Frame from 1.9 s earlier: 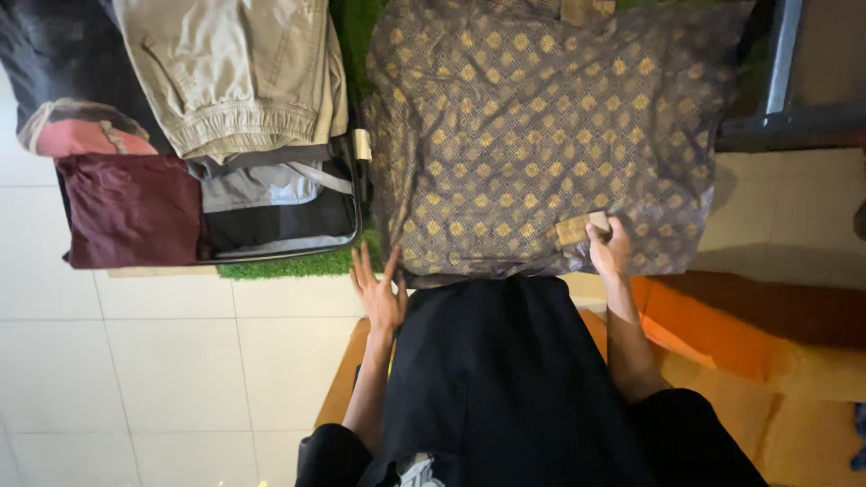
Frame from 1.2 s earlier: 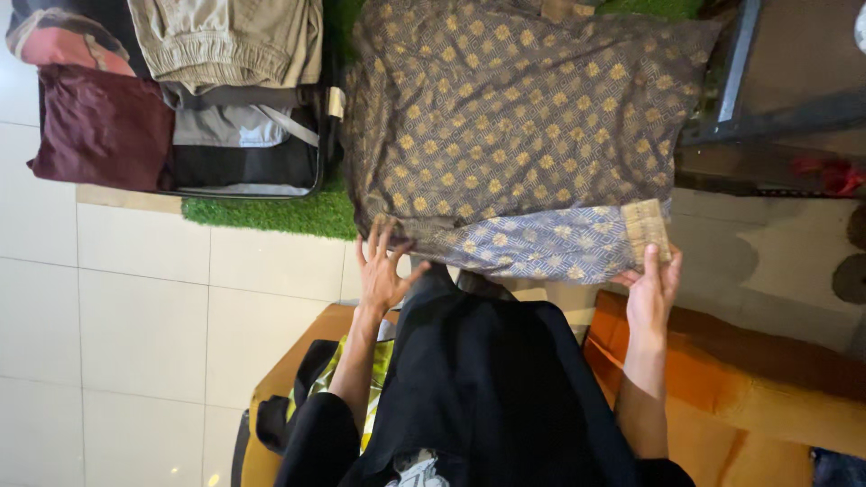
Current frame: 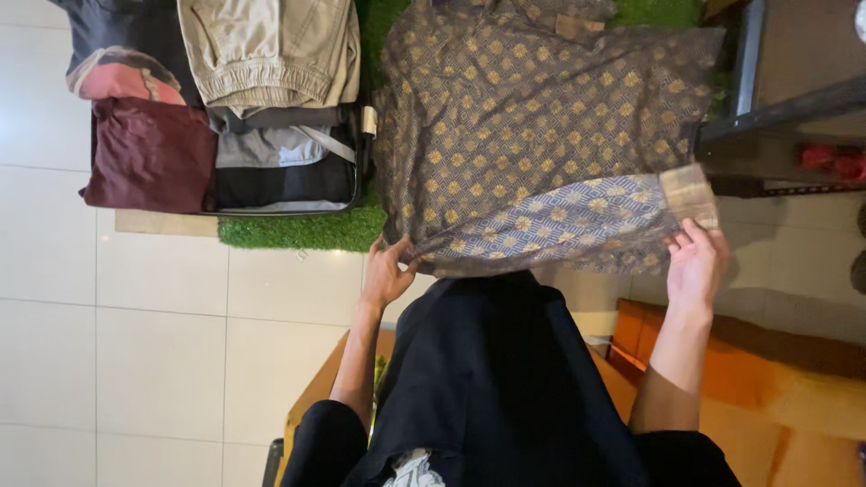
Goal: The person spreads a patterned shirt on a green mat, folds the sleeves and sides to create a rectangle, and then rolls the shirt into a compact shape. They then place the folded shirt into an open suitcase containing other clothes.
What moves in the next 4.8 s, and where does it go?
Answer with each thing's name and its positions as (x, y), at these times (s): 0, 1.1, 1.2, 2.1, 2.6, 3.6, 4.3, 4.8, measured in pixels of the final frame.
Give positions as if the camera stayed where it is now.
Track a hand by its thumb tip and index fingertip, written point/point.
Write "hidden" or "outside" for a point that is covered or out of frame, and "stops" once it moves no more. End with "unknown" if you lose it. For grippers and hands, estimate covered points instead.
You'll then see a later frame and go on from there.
brown and gold patterned shirt: (541, 138) (535, 110) (536, 112) (540, 136) (535, 133) (526, 141) (535, 135) (528, 139)
left hand: (417, 260)/(410, 238) (395, 222)/(390, 221) (397, 223)/(389, 221) (392, 226)/(391, 225) (375, 233)/(364, 222) (363, 239)/(360, 240) (420, 227)/(401, 197) (412, 223)/(391, 198)
right hand: (691, 223)/(696, 219) (624, 71)/(629, 66) (622, 78)/(633, 71) (484, 232)/(493, 224) (542, 237)/(554, 228) (644, 261)/(644, 266) (520, 216)/(549, 183) (525, 207)/(538, 177)

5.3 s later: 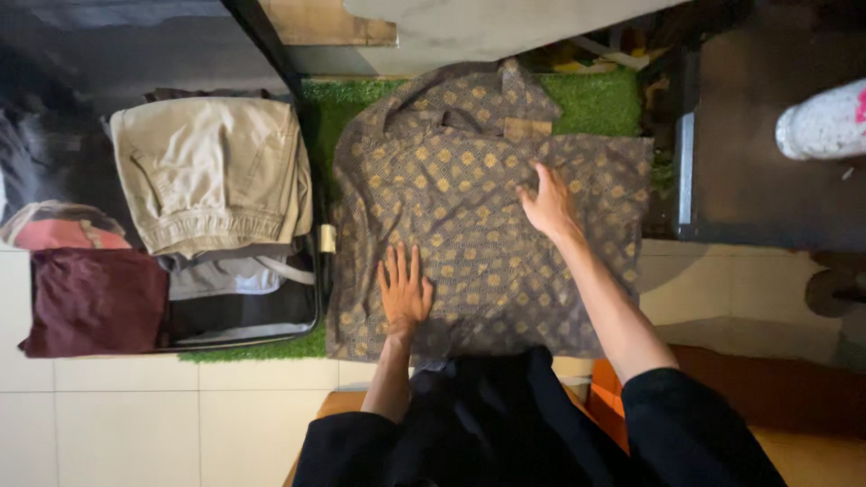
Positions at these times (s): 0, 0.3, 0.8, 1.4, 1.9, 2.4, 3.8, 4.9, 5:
brown and gold patterned shirt: (487, 233) (482, 225) (474, 222) (478, 270) (495, 265) (494, 256) (494, 246) (500, 229) (499, 231)
left hand: (425, 278)/(412, 245) (424, 277)/(413, 243) (421, 276)/(409, 242) (392, 207)/(438, 205) (396, 160)/(407, 153) (410, 184)/(413, 178) (374, 164)/(376, 169) (426, 138)/(410, 110) (436, 145)/(429, 127)
right hand: (517, 186)/(533, 163) (489, 142)/(499, 129) (501, 108)/(501, 98) (523, 155)/(525, 161) (544, 314)/(534, 314) (506, 343)/(505, 331) (521, 284)/(535, 270) (518, 266)/(528, 257) (518, 269)/(527, 260)

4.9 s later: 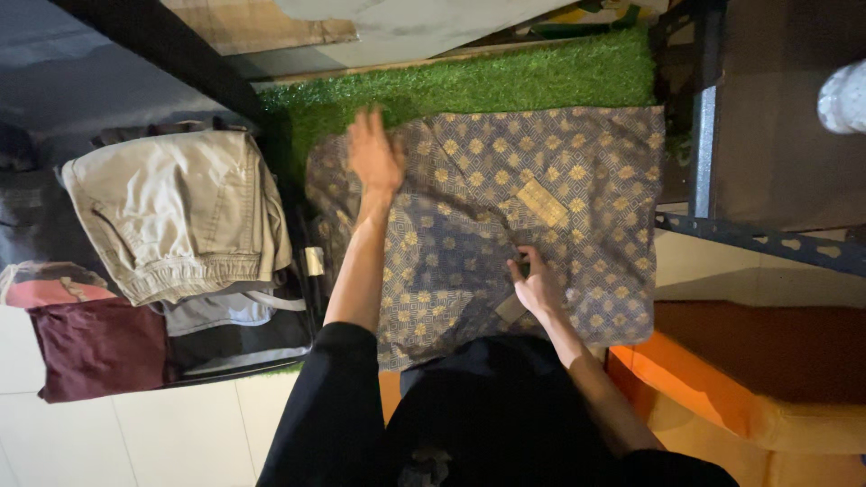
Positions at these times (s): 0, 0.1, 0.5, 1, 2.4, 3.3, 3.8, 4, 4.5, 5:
left hand: (397, 135)/(374, 106) (410, 140)/(399, 120) (406, 128)/(391, 109) (460, 205)/(458, 170) (414, 241)/(383, 229) (353, 252)/(328, 229) (359, 263)/(344, 236) (347, 258)/(323, 237) (355, 216)/(328, 195) (334, 138)/(309, 137)
right hand: (509, 262)/(520, 250) (509, 265)/(520, 252) (510, 265)/(521, 252) (504, 266)/(519, 249) (516, 292)/(528, 276) (518, 279)/(523, 274) (519, 284)/(524, 278) (520, 284)/(525, 277) (518, 278)/(521, 271) (520, 274)/(522, 268)

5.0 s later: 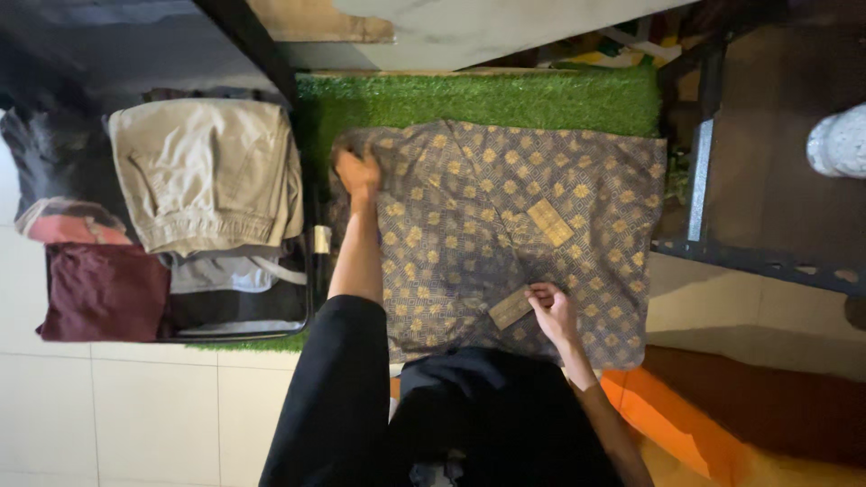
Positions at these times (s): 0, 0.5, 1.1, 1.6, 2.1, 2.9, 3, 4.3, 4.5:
left hand: (368, 144)/(345, 140) (354, 109)/(345, 111) (379, 129)/(373, 127) (379, 173)/(352, 149) (435, 137)/(428, 125) (469, 211)/(464, 177) (454, 205)/(449, 173) (375, 356)/(355, 330) (379, 356)/(360, 329)
right hand: (528, 294)/(531, 288) (521, 293)/(522, 289) (519, 292)/(520, 290) (521, 286)/(523, 286) (517, 293)/(519, 290) (482, 287)/(498, 247) (485, 291)/(499, 251) (548, 347)/(579, 320) (601, 331)/(644, 324)

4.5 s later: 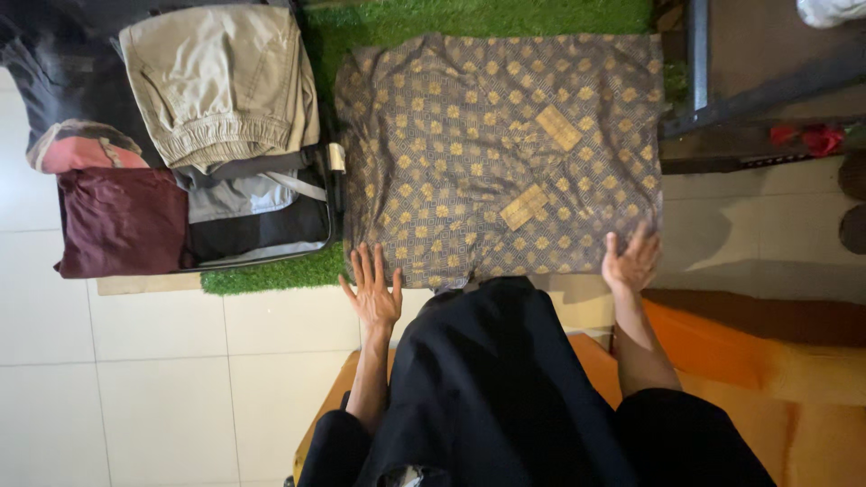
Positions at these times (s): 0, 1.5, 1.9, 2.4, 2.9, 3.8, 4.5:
brown and gold patterned shirt: (501, 160) (497, 174) (509, 177) (512, 176) (504, 170) (499, 123) (504, 129)
left hand: (397, 270)/(376, 245) (384, 292)/(373, 296) (392, 301)/(391, 284) (400, 307)/(396, 288) (383, 278)/(385, 271) (368, 153)/(363, 158) (425, 220)/(403, 183)
right hand: (610, 229)/(649, 218) (649, 272)/(646, 271) (665, 279)/(687, 269) (662, 283)/(690, 277) (668, 270)/(678, 256) (661, 152)/(666, 160) (635, 199)/(680, 183)

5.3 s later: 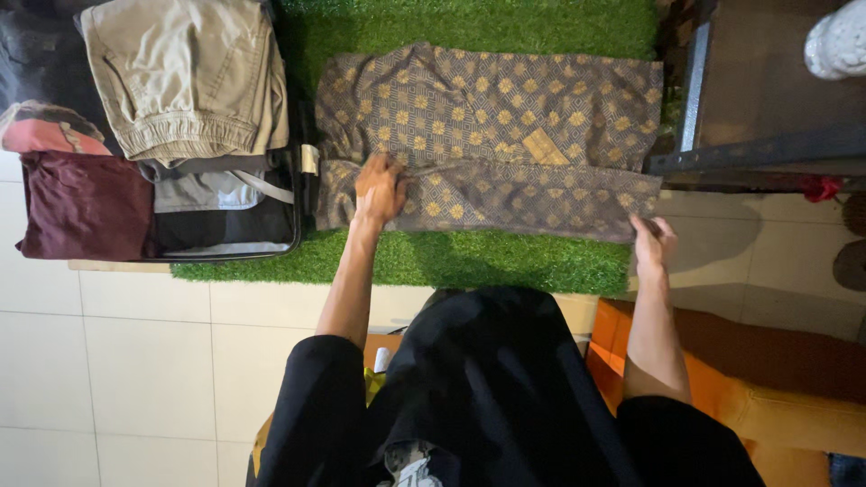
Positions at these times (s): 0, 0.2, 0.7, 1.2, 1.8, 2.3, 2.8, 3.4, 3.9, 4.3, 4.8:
brown and gold patterned shirt: (487, 142) (490, 142) (486, 143) (492, 139) (495, 156) (487, 192) (481, 194) (476, 205) (474, 198) (473, 197) (474, 204)
left hand: (404, 181)/(402, 168) (396, 170)/(398, 159) (388, 163)/(369, 146) (341, 226)/(316, 227) (325, 238)/(320, 235) (319, 280)/(314, 277) (317, 275)/(319, 278) (374, 282)/(347, 268) (466, 262)/(455, 227) (408, 245)/(394, 214) (347, 260)/(318, 241)
right hand: (630, 212)/(640, 212) (656, 203)/(663, 203) (639, 204)/(673, 206) (630, 232)/(655, 231) (648, 253)/(669, 240) (658, 285)/(677, 266) (647, 263)/(652, 260) (565, 260)/(583, 248) (475, 253)/(510, 212) (477, 251)/(510, 211) (489, 257)/(510, 218)

